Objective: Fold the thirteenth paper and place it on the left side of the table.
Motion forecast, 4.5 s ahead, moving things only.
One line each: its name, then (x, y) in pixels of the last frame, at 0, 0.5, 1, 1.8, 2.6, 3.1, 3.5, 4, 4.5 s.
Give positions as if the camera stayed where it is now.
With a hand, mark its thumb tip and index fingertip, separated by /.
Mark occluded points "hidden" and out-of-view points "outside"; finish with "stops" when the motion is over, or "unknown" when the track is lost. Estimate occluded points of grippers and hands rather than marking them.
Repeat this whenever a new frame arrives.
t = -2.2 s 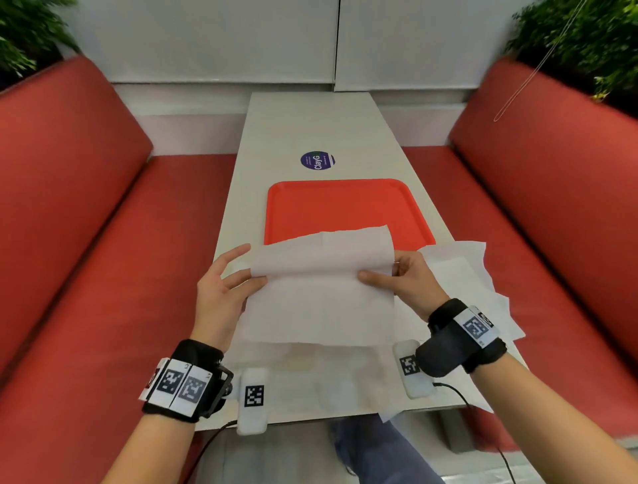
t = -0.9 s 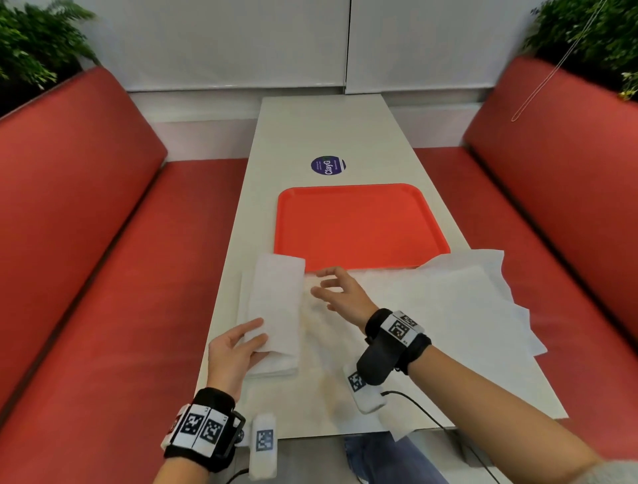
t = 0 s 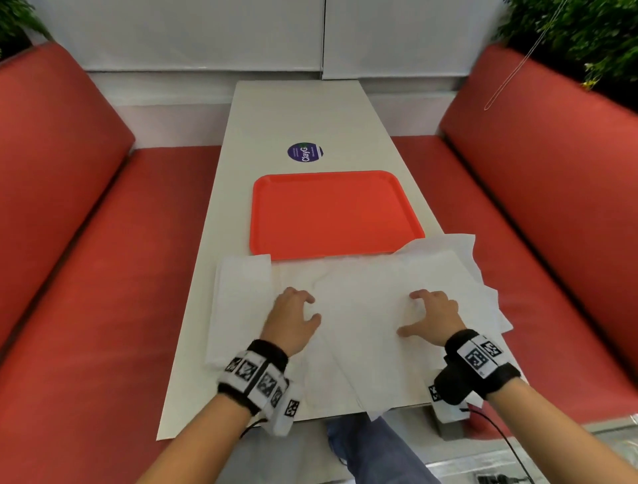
white paper sheet: (361, 329) (374, 326) (385, 327) (256, 294) (235, 308) (232, 349) (246, 348) stops
left hand: (319, 312)/(313, 299) (345, 322)/(329, 305) (323, 266)/(346, 307) (248, 303)/(243, 278) (225, 319)/(204, 290) (211, 365)/(224, 320) (240, 328)/(224, 289) (415, 319)/(405, 294) (420, 313)/(407, 294)
right hand: (397, 332)/(413, 298) (403, 314)/(416, 292) (411, 288)/(414, 289) (277, 289)/(278, 266) (238, 314)/(262, 283) (235, 352)/(258, 320) (303, 325)/(309, 303) (452, 303)/(467, 269) (458, 292)/(469, 278)

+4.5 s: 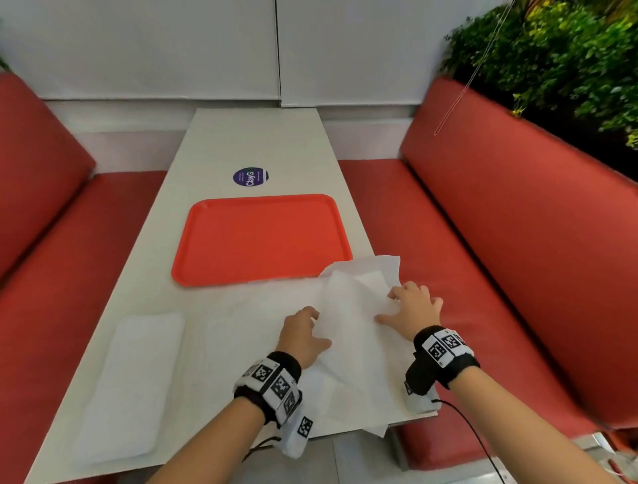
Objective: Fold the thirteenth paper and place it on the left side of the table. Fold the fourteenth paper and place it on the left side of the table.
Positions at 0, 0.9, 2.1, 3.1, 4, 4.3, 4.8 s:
white paper sheet: (354, 334) (217, 340) (99, 390) (103, 394) stops
white paper sheet: hidden hidden hidden (342, 349) (349, 353) (325, 340) (245, 356)
left hand: (329, 338)/(320, 318) (214, 307)/(245, 313) (108, 374)/(112, 346) (318, 346)/(295, 320) (332, 351)/(316, 338) (320, 335)/(320, 319) (237, 341)/(239, 331)
right hand: (375, 315)/(388, 300) (246, 350)/(259, 343) (142, 379)/(167, 334) (360, 378)/(369, 350) (361, 384)/(371, 354) (358, 340)/(389, 314) (288, 330)/(289, 326)

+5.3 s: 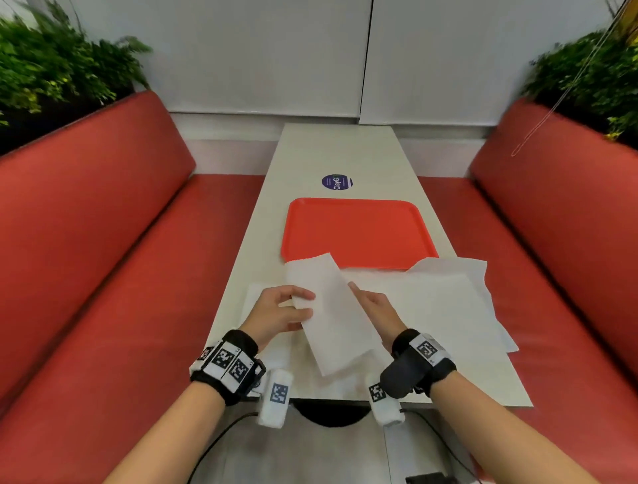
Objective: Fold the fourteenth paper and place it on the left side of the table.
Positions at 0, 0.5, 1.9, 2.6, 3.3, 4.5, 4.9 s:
white paper sheet: (331, 313) (248, 323) (279, 323) (279, 323) (279, 323) hidden hidden
white paper sheet: hidden hidden (374, 333) (380, 295) (396, 286) (322, 311) (267, 325)
left hand: (311, 313)/(314, 301) (246, 323)/(246, 298) (342, 346)/(342, 320) (334, 289)/(317, 285) (354, 271)/(352, 265) (269, 306)/(280, 299) (245, 358)/(240, 342)
right hand: (344, 284)/(343, 309) (272, 315)/(273, 298) (395, 324)/(416, 311) (397, 279)/(390, 271) (443, 265)/(440, 263) (365, 293)/(360, 266) (281, 302)/(278, 294)

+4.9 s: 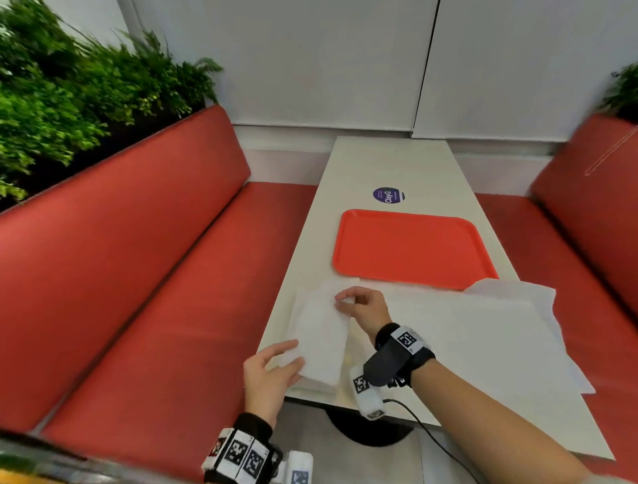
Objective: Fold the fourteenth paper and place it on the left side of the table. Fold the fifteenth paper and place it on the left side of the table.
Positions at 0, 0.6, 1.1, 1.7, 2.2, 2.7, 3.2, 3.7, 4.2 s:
white paper sheet: hidden hidden (469, 350) (469, 350) (492, 341) (479, 281) (419, 295) (356, 294) (314, 336)
left hand: (302, 361)/(298, 344) (295, 365)/(294, 355) (423, 344)/(419, 327) (473, 352)/(446, 322) (492, 343)/(492, 325) (497, 278)/(494, 257) (426, 283)/(416, 280) (347, 293)/(341, 268) (307, 339)/(305, 311)
right hand: (336, 310)/(335, 302) (327, 332)/(329, 310) (507, 353)/(511, 342) (537, 382)/(545, 357) (536, 382)/(545, 357) (533, 294)/(518, 300) (444, 285)/(460, 297) (385, 296)/(384, 289) (333, 334)/(337, 311)

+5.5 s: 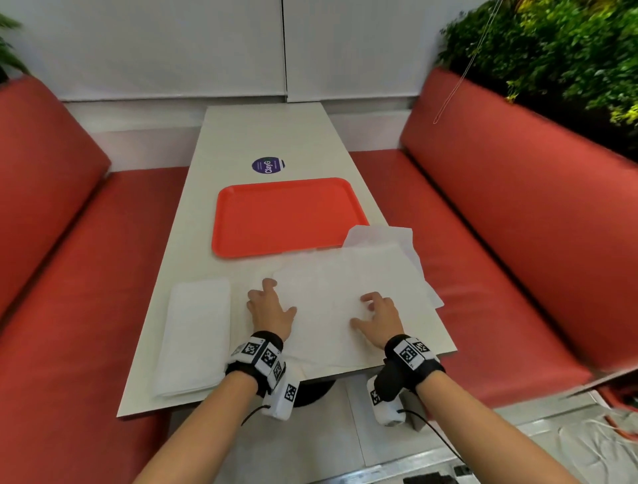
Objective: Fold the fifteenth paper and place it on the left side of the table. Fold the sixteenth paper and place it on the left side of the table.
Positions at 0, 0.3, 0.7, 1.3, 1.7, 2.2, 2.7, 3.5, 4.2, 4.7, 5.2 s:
white paper sheet: (324, 309) (318, 305) (291, 275) (274, 280) (270, 321) (193, 332) (184, 332) (190, 332) stops
white paper sheet: hidden hidden hidden hidden hidden hidden hidden (321, 313) (321, 313) (315, 312) (308, 315)
left hand: (291, 307)/(276, 286) (298, 286)/(302, 271) (259, 263)/(255, 247) (224, 289)/(202, 256) (224, 315)/(228, 303) (170, 352)/(161, 338) (156, 358)/(164, 342) (289, 313)/(278, 296) (306, 325)/(274, 301) (305, 323)/(285, 295) (286, 286)/(289, 294)
right hand: (352, 321)/(362, 301) (351, 313)/(361, 295) (328, 268)/(324, 273) (317, 277)/(311, 263) (311, 280)/(300, 287) (204, 306)/(223, 258) (198, 318)/(198, 291) (351, 305)/(362, 281) (362, 316)/(368, 290) (339, 300)/(357, 284) (313, 295)/(320, 296)

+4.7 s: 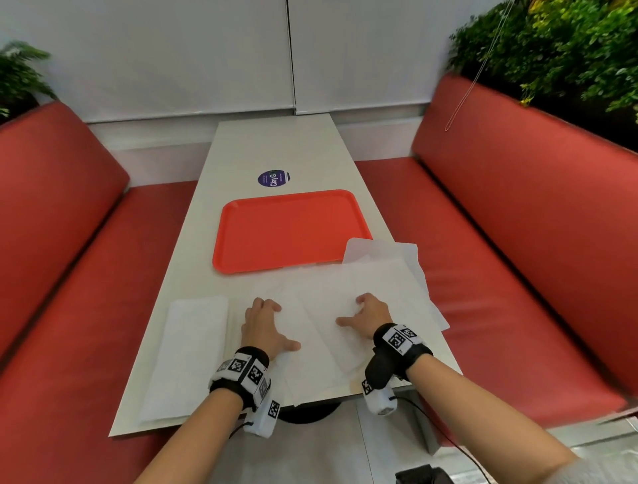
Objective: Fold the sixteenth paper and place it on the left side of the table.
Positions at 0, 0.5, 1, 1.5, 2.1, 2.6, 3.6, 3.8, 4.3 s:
white paper sheet: (314, 329) (304, 334) (254, 313) (202, 386) (181, 356) (190, 353) stops
white paper sheet: hidden hidden hidden hidden hidden (373, 304) (373, 304) (371, 301) (336, 289)
left hand: (301, 342)/(281, 313) (280, 305)/(284, 313) (235, 305)/(231, 292) (184, 367)/(156, 326) (172, 361)/(172, 328) (214, 337)/(213, 320) (343, 300)/(329, 289) (352, 292)/(345, 297) (342, 274)/(333, 269)
right hand: (336, 319)/(357, 301) (308, 315)/(315, 315) (241, 303)/(256, 296) (215, 360)/(208, 343) (203, 347)/(207, 329) (289, 320)/(296, 305) (390, 313)/(399, 297) (386, 302)/(401, 288) (330, 286)/(330, 283)

